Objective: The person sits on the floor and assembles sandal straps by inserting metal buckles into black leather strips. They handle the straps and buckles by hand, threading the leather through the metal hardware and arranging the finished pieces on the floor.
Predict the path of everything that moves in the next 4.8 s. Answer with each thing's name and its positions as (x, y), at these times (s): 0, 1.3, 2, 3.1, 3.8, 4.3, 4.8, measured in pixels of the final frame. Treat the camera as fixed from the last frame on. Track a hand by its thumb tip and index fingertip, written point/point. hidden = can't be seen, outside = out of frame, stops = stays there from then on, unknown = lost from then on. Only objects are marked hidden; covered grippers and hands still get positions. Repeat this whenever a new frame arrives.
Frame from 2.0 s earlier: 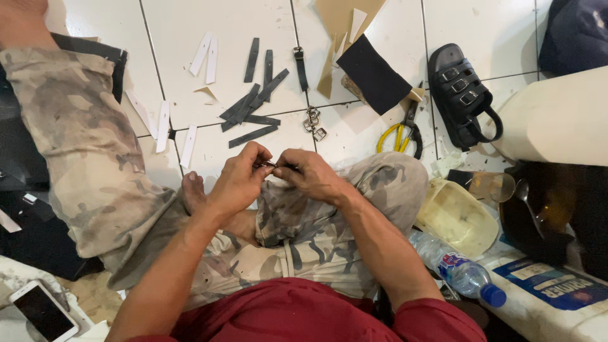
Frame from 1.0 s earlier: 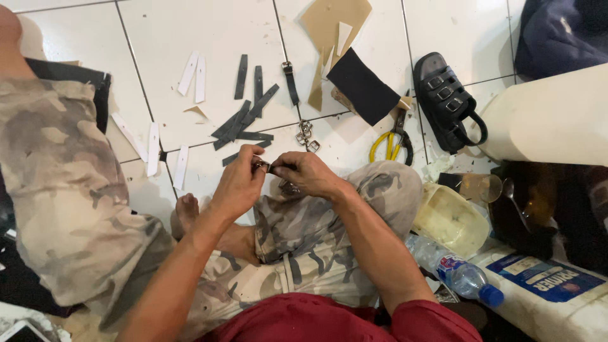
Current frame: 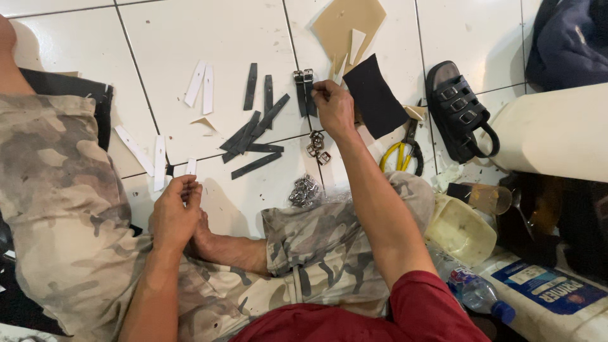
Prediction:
black leather strip: (272, 113) (272, 113) (272, 113) (264, 107) (270, 110) (308, 148) (293, 156)
left hand: (199, 188)/(195, 179) (201, 188)/(198, 178) (194, 187)/(196, 182) (246, 132)/(244, 132) (262, 130)/(267, 132) (292, 194)/(289, 190) (250, 173)/(243, 174)
right hand: (314, 94)/(313, 88) (324, 93)/(320, 86) (315, 150)/(311, 145) (309, 168)/(306, 164) (316, 154)/(309, 153) (310, 155)/(310, 152) (297, 165)/(297, 153)

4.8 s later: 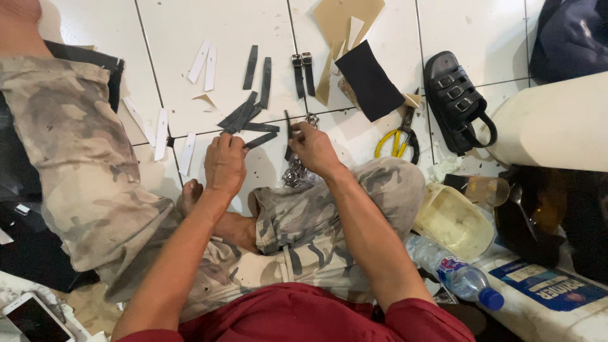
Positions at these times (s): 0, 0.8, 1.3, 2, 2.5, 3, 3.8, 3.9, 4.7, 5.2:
black leather strip: (289, 135) (293, 132) (306, 132) (340, 122) (333, 116) (312, 133) (285, 150) (285, 150) (290, 147) (276, 151)
black leather strip: (255, 143) (281, 143) (297, 128) stops
silver metal buckle: (319, 139) (319, 139) (319, 139) (319, 139) (314, 146) (277, 149) (273, 144) (273, 144) (278, 147) (257, 143)
left hand: (246, 149)/(240, 149) (284, 169)/(274, 162) (266, 149)/(268, 134) (318, 159)/(321, 145) (320, 157)/(319, 153) (280, 151)/(281, 156) (267, 139)/(274, 142) (269, 141)/(274, 140) (283, 149)/(277, 143) (254, 139)/(253, 134)
right hand: (290, 142)/(292, 131) (279, 147)/(282, 152) (307, 128)/(306, 127) (341, 116)/(339, 114) (334, 115)/(333, 114) (311, 129)/(311, 117) (278, 145)/(279, 148) (278, 147)/(278, 148) (280, 146)/(281, 150) (279, 157)/(278, 148)

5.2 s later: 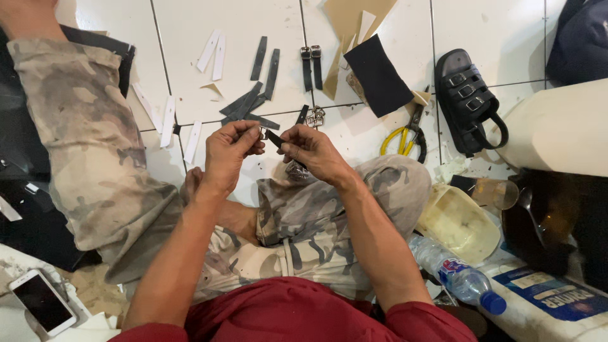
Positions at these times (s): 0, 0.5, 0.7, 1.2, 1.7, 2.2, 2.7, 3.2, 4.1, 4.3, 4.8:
black leather strip: (279, 143) (274, 146) (275, 148) (273, 146) (277, 143) (279, 142) (275, 143) (275, 143) (265, 146) (272, 144) (278, 147)
silver metal buckle: (261, 134) (274, 145) (276, 147) (264, 142) (274, 139) (274, 135) (266, 137) (270, 138) (261, 144) (268, 144) (275, 146)
left hand: (258, 130)/(257, 125) (271, 141)/(270, 138) (273, 142)/(271, 141) (259, 136)/(260, 133) (268, 134)/(270, 131) (272, 139)/(271, 133) (265, 134)/(260, 125) (271, 136)/(269, 129) (263, 142)/(258, 134) (267, 140)/(267, 133) (267, 145)/(274, 139)
right hand: (282, 148)/(281, 140) (277, 152)/(276, 144) (277, 152)/(278, 138) (282, 139)/(287, 133) (276, 146)/(280, 146) (276, 147)/(279, 147) (279, 143)/(277, 143) (276, 146)/(275, 144) (265, 154)/(269, 143) (273, 154)/(279, 146) (274, 152)/(282, 147)

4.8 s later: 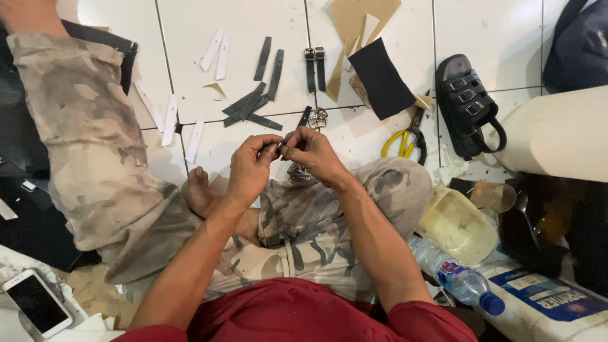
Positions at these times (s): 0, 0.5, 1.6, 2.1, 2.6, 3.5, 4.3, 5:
left hand: (272, 145)/(279, 139) (275, 149)/(283, 141) (252, 136)/(248, 125) (264, 141)/(266, 129) (270, 149)/(270, 140) (271, 155)/(269, 147) (275, 154)/(267, 148) (279, 161)/(282, 162)
right hand: (279, 153)/(286, 147) (275, 155)/(285, 149) (278, 153)/(275, 141) (276, 155)/(276, 144) (275, 158)/(277, 146) (279, 157)/(283, 145) (282, 153)/(287, 143) (286, 152)/(295, 141)

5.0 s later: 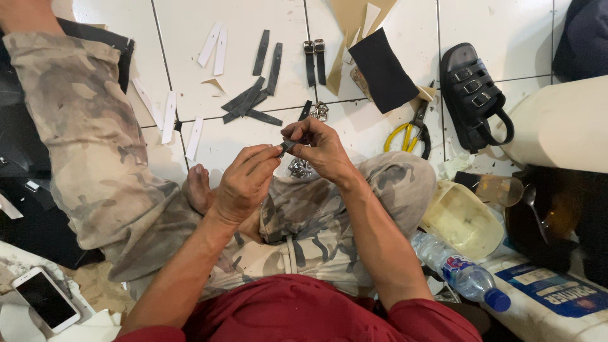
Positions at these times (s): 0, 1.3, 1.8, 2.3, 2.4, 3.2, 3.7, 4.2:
black leather strip: (293, 144) (276, 158) (278, 152) (276, 127) (280, 119) (291, 82) (308, 71) (321, 61)
silver metal buckle: (284, 147) (270, 157) (270, 150) (261, 122) (260, 115) (280, 66) (305, 53) (320, 45)
left hand: (277, 158)/(280, 160) (266, 160)/(273, 150) (266, 153)/(272, 142) (259, 119)/(253, 112) (255, 110)/(252, 105) (279, 60)/(276, 58) (304, 45)/(307, 43) (318, 36)/(322, 34)
right hand: (285, 149)/(295, 138) (273, 163)/(277, 165) (272, 160)/(276, 161) (287, 127)/(276, 128) (309, 102)/(286, 116) (289, 136)/(290, 135) (288, 133)/(289, 133) (290, 127)/(296, 135)

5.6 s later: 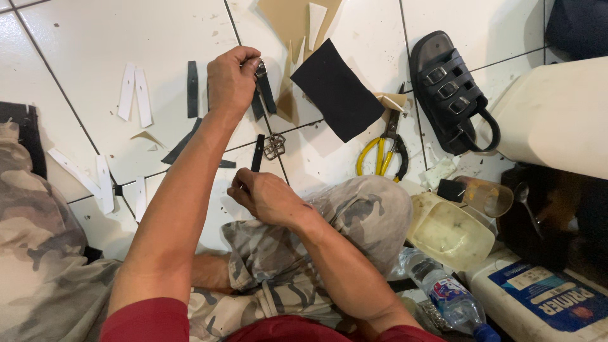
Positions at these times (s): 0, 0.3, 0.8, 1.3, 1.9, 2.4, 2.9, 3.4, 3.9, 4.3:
black leather strip: (257, 155) (257, 155) (257, 155) (257, 155) (250, 168) (261, 159) (301, 154) (297, 142) (247, 183) (250, 184)
silver metal buckle: hidden hidden hidden hidden (270, 154) (270, 154) (266, 154) (267, 159) (233, 189) (239, 199)
left hand: (256, 61)/(261, 59) (255, 63)/(260, 57) (189, 113)/(188, 105) (186, 200)/(181, 189) (243, 194)/(239, 180) (253, 184)/(245, 178) (262, 167)/(260, 153) (270, 169)/(259, 165) (222, 198)/(220, 194) (240, 215)/(231, 209)
right hand: (231, 189)/(245, 193) (231, 189)/(244, 194) (264, 160)/(255, 149) (268, 136)/(269, 132) (282, 133)/(276, 133) (284, 153)/(283, 146) (297, 145)/(293, 140) (289, 147)/(285, 144) (231, 196)/(236, 194) (236, 198)/(237, 195)

